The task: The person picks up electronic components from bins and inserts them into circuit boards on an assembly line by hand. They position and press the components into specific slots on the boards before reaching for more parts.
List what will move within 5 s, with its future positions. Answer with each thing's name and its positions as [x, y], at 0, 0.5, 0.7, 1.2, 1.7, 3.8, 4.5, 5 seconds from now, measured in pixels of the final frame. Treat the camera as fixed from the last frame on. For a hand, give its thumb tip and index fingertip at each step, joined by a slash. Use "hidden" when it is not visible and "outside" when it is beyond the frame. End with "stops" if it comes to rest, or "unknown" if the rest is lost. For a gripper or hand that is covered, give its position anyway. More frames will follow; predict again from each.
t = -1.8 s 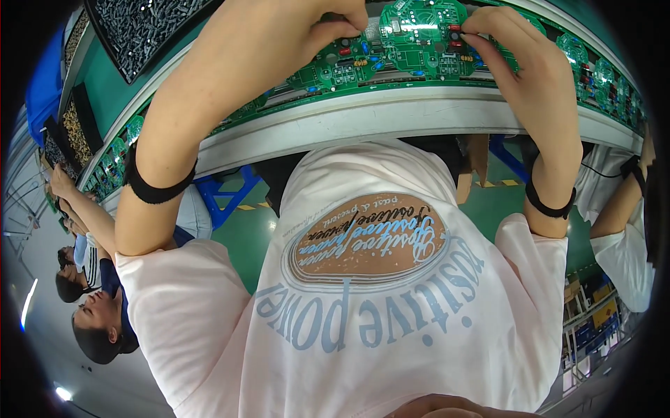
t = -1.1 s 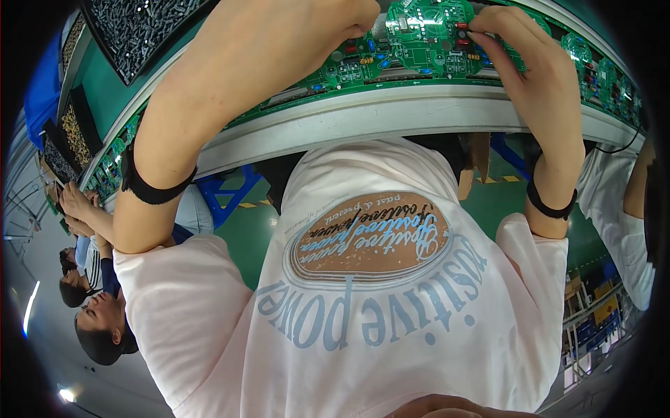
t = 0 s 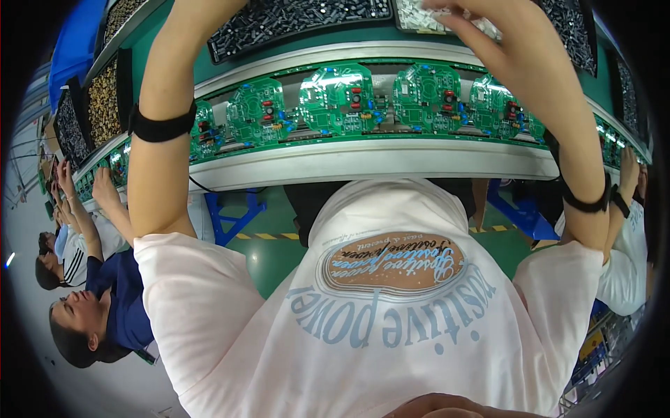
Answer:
small black capacitor: hidden hidden hidden [439, 72] [408, 69] hidden hidden hidden
small black capacitor: hidden hidden hidden [334, 49] [326, 62] hidden hidden hidden
left hand: outside outside outside [307, 55]/[320, 45] [300, 65]/[312, 56] [308, 77]/[310, 70] [302, 76]/[303, 68] [299, 76]/[301, 68]
right hand: [444, 20]/[441, 10] outside outside [454, 79]/[434, 61] [418, 73]/[414, 63] outside [471, 84]/[450, 68] [471, 100]/[456, 83]

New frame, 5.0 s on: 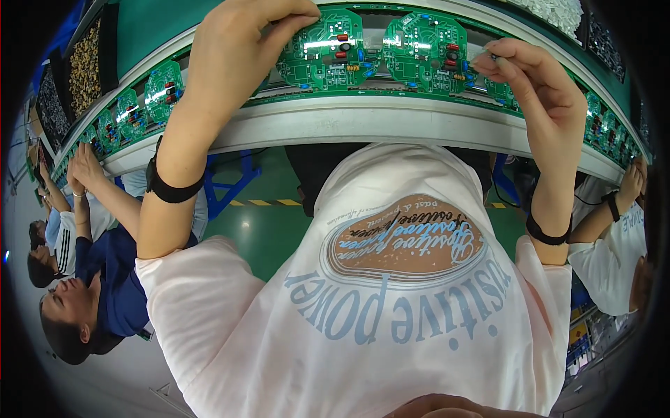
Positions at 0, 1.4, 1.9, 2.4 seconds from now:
small black capacitor: [493, 56] [464, 78] [443, 83] hidden
left hand: [307, 19]/[310, 10] [329, 23]/[329, 8] outside unknown
right hand: [507, 69]/[492, 48] [487, 85]/[479, 70] [460, 87]/[453, 75] [463, 93]/[460, 82]

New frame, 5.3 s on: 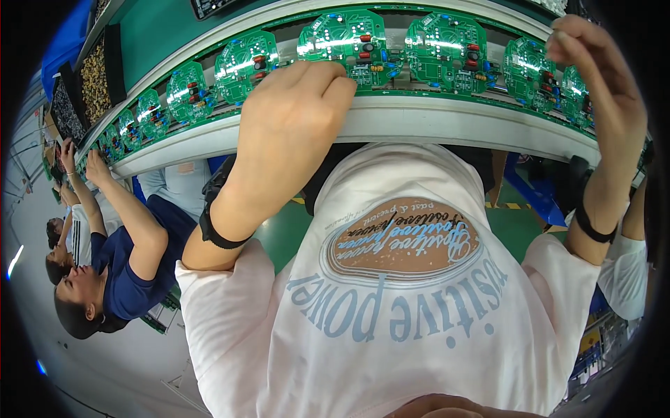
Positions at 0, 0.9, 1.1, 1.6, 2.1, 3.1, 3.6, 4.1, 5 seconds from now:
small white connector: hidden [512, 65] [507, 63] [440, 46] stops
small black capacitor: hidden hidden hidden hidden hidden hidden hidden [591, 66] [495, 57]
left hand: [333, 104]/[338, 93] outside outside outside outside [307, 55]/[304, 41] [311, 61]/[310, 50] [318, 56]/[317, 46] unknown
right hand: [571, 47]/[557, 19] [508, 75]/[501, 53] [505, 73]/[499, 53] [446, 52]/[445, 39] [442, 53]/[442, 42] unknown

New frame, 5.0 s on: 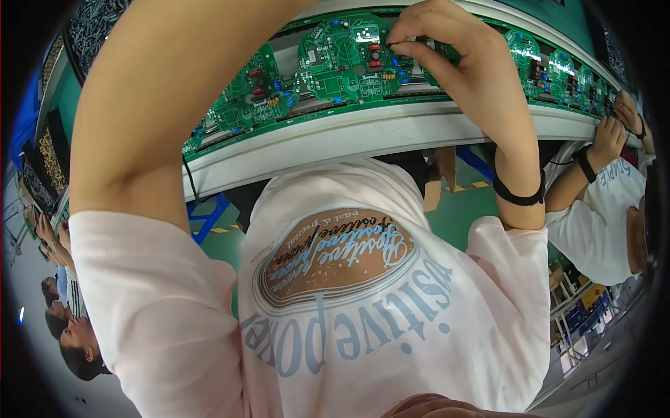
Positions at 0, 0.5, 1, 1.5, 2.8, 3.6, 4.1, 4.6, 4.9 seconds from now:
small black capacitor: [389, 45] [382, 53] [400, 52] [415, 56] hidden hidden hidden hidden hidden
small black capacitor: hidden hidden hidden [297, 36] hidden [307, 64] hidden hidden hidden
right hand: [406, 44]/[397, 31] [399, 56]/[393, 43] [420, 59]/[414, 47] [431, 55]/[423, 44] [453, 56]/[443, 40] [436, 191]/[433, 182] [417, 189]/[414, 183] [440, 191]/[437, 180] [465, 193]/[460, 187]

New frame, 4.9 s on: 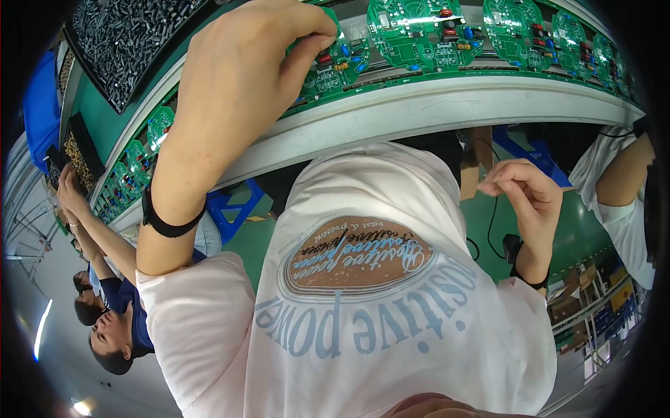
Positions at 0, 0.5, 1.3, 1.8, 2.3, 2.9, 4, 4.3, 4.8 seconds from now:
small black capacitor: hidden [537, 77] [493, 53] hidden hidden hidden hidden hidden hidden
left hand: [321, 39]/[328, 27] [310, 41]/[321, 29] [329, 42]/[341, 27] [325, 46]/[331, 36] [322, 55]/[332, 42] [342, 51]/[358, 34] outside outside [201, 5]/outside
right hand: [502, 178]/[496, 170] [539, 86]/[536, 62] [506, 61]/[506, 48] [501, 68]/[491, 53] [504, 73]/[497, 59] [509, 74]/[503, 61] outside outside outside

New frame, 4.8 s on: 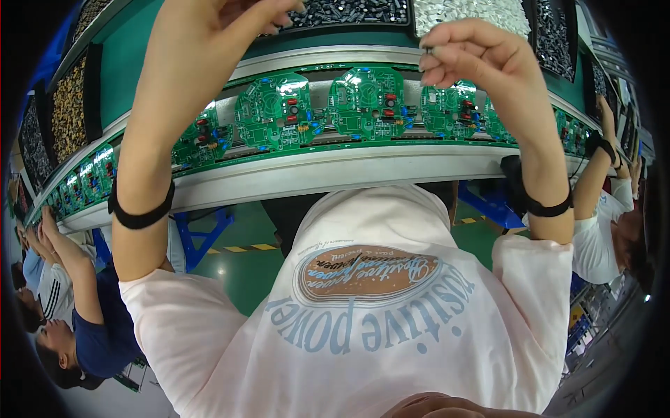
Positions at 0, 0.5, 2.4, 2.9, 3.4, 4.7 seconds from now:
small black capacitor: [428, 50] [383, 76] hidden hidden hidden hidden
left hand: [293, 4]/outside [280, 63]/[286, 54] [302, 83]/[301, 75] [278, 82]/[278, 78] [288, 82]/[291, 76] outside
right hand: [443, 61]/[427, 44] [394, 78]/[392, 70] unknown

